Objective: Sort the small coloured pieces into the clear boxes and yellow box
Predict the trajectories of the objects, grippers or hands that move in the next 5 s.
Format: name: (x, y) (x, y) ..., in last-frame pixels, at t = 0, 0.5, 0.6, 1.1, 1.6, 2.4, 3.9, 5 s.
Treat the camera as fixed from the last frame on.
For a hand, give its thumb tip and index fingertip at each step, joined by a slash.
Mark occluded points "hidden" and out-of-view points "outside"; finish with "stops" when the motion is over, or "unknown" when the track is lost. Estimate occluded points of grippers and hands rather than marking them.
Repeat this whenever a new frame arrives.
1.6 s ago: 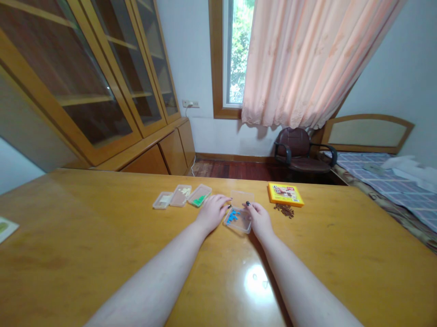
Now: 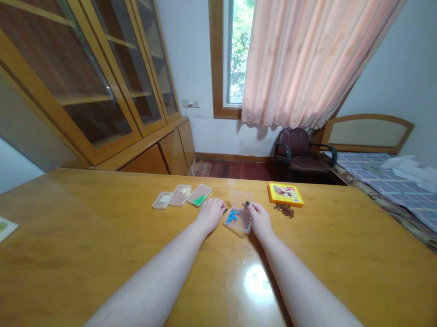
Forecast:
clear plastic box with hinged lid: (239, 219) (239, 219) (238, 219) (238, 219) (245, 211) (243, 213) (243, 213) (238, 218)
left hand: (225, 209)/(223, 209) (226, 207)/(225, 208) (225, 206)/(225, 208) (226, 208)/(227, 208) (226, 221)/(226, 215) (219, 206)/(214, 210) (234, 225)/(226, 206) (219, 206)/(219, 206)
right hand: (247, 203)/(243, 207) (246, 203)/(244, 207) (246, 203)/(243, 207) (246, 204)/(243, 207) (256, 199)/(251, 202) (254, 199)/(250, 202) (254, 200)/(249, 203) (248, 203)/(244, 206)

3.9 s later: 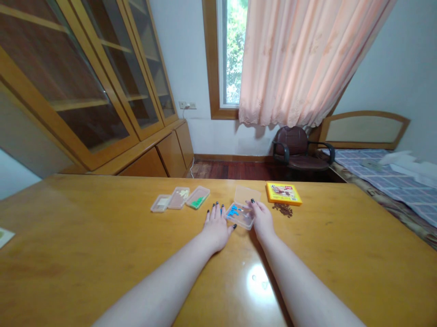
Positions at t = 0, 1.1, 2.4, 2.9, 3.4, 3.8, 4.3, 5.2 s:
left hand: (233, 226)/(224, 208) (217, 208)/(218, 208) (223, 211)/(223, 212) (222, 203)/(226, 200) (225, 213)/(225, 212) (221, 207)/(222, 208) (222, 203)/(226, 202) (215, 206)/(213, 208)

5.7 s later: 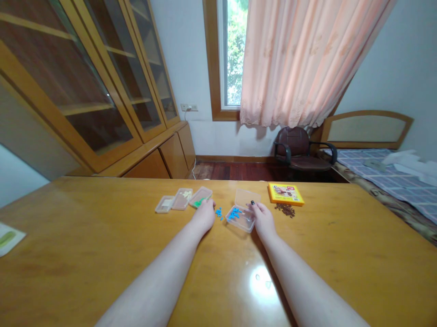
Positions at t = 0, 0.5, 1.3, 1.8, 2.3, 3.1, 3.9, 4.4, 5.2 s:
left hand: (210, 208)/(215, 207) (215, 213)/(216, 212) (217, 212)/(218, 212) (214, 209)/(216, 208) (214, 213)/(212, 212) (214, 212)/(215, 215) (215, 210)/(214, 209) (225, 207)/(228, 202) (217, 208)/(218, 208)

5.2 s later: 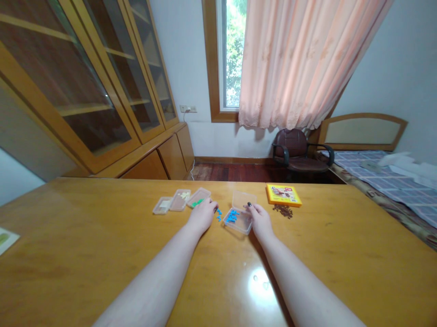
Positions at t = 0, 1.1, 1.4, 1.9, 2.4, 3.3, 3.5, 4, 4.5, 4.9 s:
left hand: (216, 209)/(217, 209) (216, 207)/(218, 208) (216, 211)/(217, 211) (217, 209)/(219, 209) (218, 209)/(221, 208) (216, 209)/(216, 210) (217, 208)/(218, 206) (217, 202)/(222, 194) (216, 210)/(219, 209) (215, 210)/(215, 211)

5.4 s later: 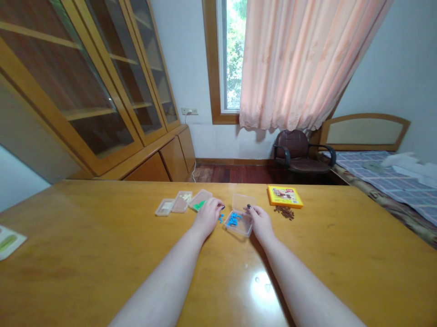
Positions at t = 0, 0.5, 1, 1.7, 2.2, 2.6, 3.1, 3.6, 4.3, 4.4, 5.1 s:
small blue pieces: (221, 217) (222, 219) (220, 219) (219, 219) (220, 217) (224, 218) (229, 219) (235, 220) (235, 220) (235, 220) (234, 215)
left hand: (221, 208)/(224, 208) (222, 213)/(222, 213) (220, 211)/(219, 213) (219, 207)/(221, 208) (220, 216)/(219, 214) (219, 213)/(219, 214) (219, 211)/(220, 212) (218, 205)/(219, 207) (224, 210)/(223, 213) (229, 211)/(229, 212) (235, 228)/(227, 194)

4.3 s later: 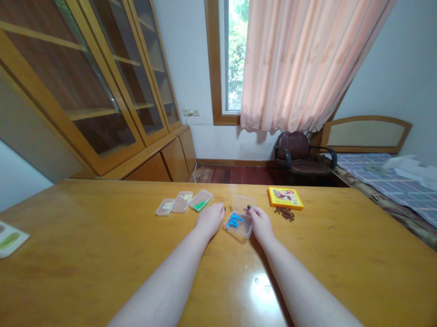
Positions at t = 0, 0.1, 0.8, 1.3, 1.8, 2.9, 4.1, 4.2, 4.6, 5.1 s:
clear plastic box with hinged lid: (239, 223) (239, 224) (240, 217) (237, 213) (236, 213) (234, 212) (204, 193) stops
small blue pieces: (235, 221) (234, 221) (234, 216) (230, 211) (231, 213) (230, 212) (205, 192) stops
yellow box with picture label: (285, 198) (285, 198) (285, 198) (285, 198) (285, 198) (285, 198) (285, 198) (285, 198) (285, 200) (288, 212)
pile of small brown pieces: (285, 214) (285, 214) (285, 214) (285, 214) (285, 214) (285, 214) (285, 214) (285, 214) (285, 214) (281, 229)
left hand: (224, 210)/(223, 214) (229, 211)/(229, 213) (235, 228)/(228, 195) (235, 225)/(226, 194) (229, 209)/(230, 199) (236, 221)/(233, 201) (216, 201)/(211, 189) (214, 201)/(210, 189) (214, 200)/(213, 191) (213, 201)/(214, 193)
right hand: (247, 207)/(244, 211) (248, 207)/(244, 211) (254, 205)/(247, 204) (246, 209)/(243, 203) (242, 213)/(242, 204) (242, 212)/(243, 201) (276, 204)/(274, 194) (288, 194)/(287, 182) (288, 208)/(284, 200) (288, 219)/(288, 205)

